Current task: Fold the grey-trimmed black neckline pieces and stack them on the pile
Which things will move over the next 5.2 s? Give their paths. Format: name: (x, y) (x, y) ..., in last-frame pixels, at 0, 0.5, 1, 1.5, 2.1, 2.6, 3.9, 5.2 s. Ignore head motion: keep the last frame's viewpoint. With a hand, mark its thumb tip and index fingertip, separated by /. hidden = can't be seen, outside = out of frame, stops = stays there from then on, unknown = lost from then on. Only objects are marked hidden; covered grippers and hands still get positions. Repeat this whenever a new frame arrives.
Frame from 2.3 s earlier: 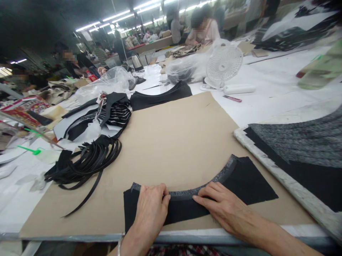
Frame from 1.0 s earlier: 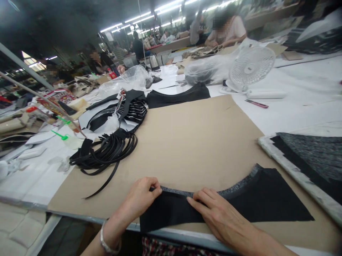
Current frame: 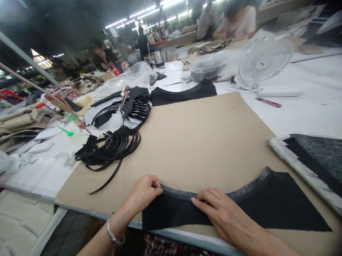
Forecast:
grey-trimmed black neckline piece: (219, 208) (219, 208) (223, 209) (216, 205) (214, 206) (215, 206) (205, 205) (205, 206)
left hand: (160, 191)/(159, 192) (159, 190)/(158, 192) (159, 189)/(158, 191) (159, 189)/(157, 190) (156, 187)/(154, 188) (151, 185)/(153, 188) (150, 186)/(158, 176) (150, 189)/(158, 192)
right hand: (206, 207)/(190, 203) (207, 208)/(190, 203) (207, 209)/(190, 203) (195, 209)/(179, 200) (182, 208)/(169, 196) (182, 209)/(170, 196) (166, 190)/(161, 180) (167, 197)/(161, 197)

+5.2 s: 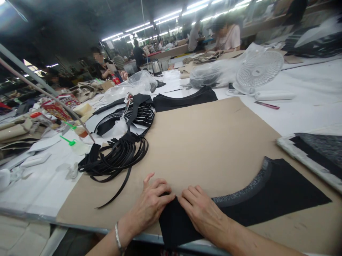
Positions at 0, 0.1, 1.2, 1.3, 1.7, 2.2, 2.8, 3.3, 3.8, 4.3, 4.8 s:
left hand: (168, 198)/(177, 200) (166, 199)/(176, 199) (160, 210)/(167, 199) (160, 210)/(167, 199) (160, 208)/(167, 198) (161, 210)/(167, 198) (161, 211)/(166, 198) (160, 212)/(165, 199) (160, 213)/(165, 198) (150, 214)/(164, 201) (149, 213)/(163, 199)
right hand: (186, 205)/(181, 205) (187, 207)/(180, 204) (177, 203)/(170, 201) (177, 203)/(170, 201) (181, 202)/(168, 194) (180, 200)/(168, 194) (182, 205)/(167, 196) (184, 205)/(164, 195) unknown

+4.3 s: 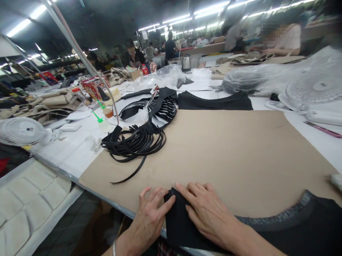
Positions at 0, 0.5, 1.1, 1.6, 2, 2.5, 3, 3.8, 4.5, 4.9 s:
grey-trimmed black neckline piece: (259, 234) (252, 232) (255, 233) (255, 235) (249, 233) (248, 232) (251, 231) (251, 231) (248, 235) (244, 236)
left hand: (160, 206)/(176, 199) (159, 205)/(174, 197) (159, 199)/(171, 196) (189, 212)/(200, 206) (192, 209)/(203, 212) (194, 205)/(204, 212) (195, 213)/(205, 206) (195, 220)/(207, 209) (200, 223)/(214, 210) (202, 221)/(221, 214)
right hand: (189, 204)/(174, 187) (180, 212)/(172, 188) (204, 217)/(194, 195) (204, 215)/(201, 209) (212, 220)/(208, 217) (214, 217)/(209, 216) (216, 214)/(210, 218) (229, 223)/(220, 223) (239, 224)/(239, 230) (252, 228)/(249, 231)

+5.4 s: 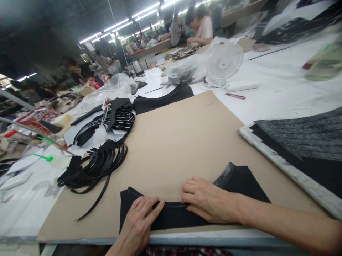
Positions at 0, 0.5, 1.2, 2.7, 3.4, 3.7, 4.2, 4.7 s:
grey-trimmed black neckline piece: (187, 214) (187, 218) (193, 216) (194, 219) (193, 217) (186, 215) (180, 212) (182, 213)
left hand: (150, 213)/(166, 203) (173, 215)/(183, 203) (172, 221)/(185, 205) (169, 225)/(175, 208) (190, 205)/(195, 194) (194, 203)/(207, 200) (201, 219)/(207, 203) (209, 210)/(214, 198)
right hand: (190, 208)/(189, 206) (189, 213)/(189, 206) (204, 205)/(205, 209) (213, 211)/(209, 216) (207, 210)/(204, 199) (213, 200)/(211, 199) (221, 196)/(225, 200) (232, 194)/(229, 196)

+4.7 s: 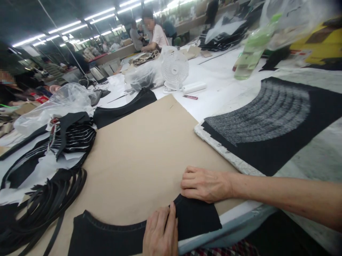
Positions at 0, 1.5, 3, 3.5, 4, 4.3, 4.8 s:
grey-trimmed black neckline piece: (142, 236) (150, 232) (160, 230) (144, 225) (135, 149) (126, 112) (125, 109)
left hand: (172, 218)/(175, 204) (181, 212)/(185, 194) (163, 251)/(151, 220) (75, 239)/(72, 233) (87, 154)/(83, 155) (91, 116)/(88, 117) (114, 131)/(116, 128)
right hand: (188, 195)/(188, 197) (205, 186)/(190, 183) (173, 231)/(153, 228) unknown

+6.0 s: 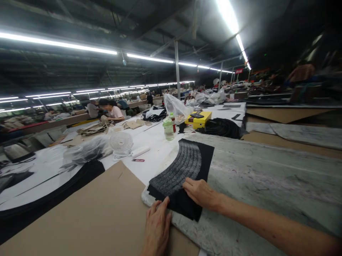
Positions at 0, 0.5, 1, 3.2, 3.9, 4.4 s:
grey-trimmed black neckline piece: (200, 181) (214, 177) (242, 168) outside hidden hidden
left hand: (167, 213)/(169, 198) (173, 211)/(177, 201) (166, 220)/(170, 212) unknown

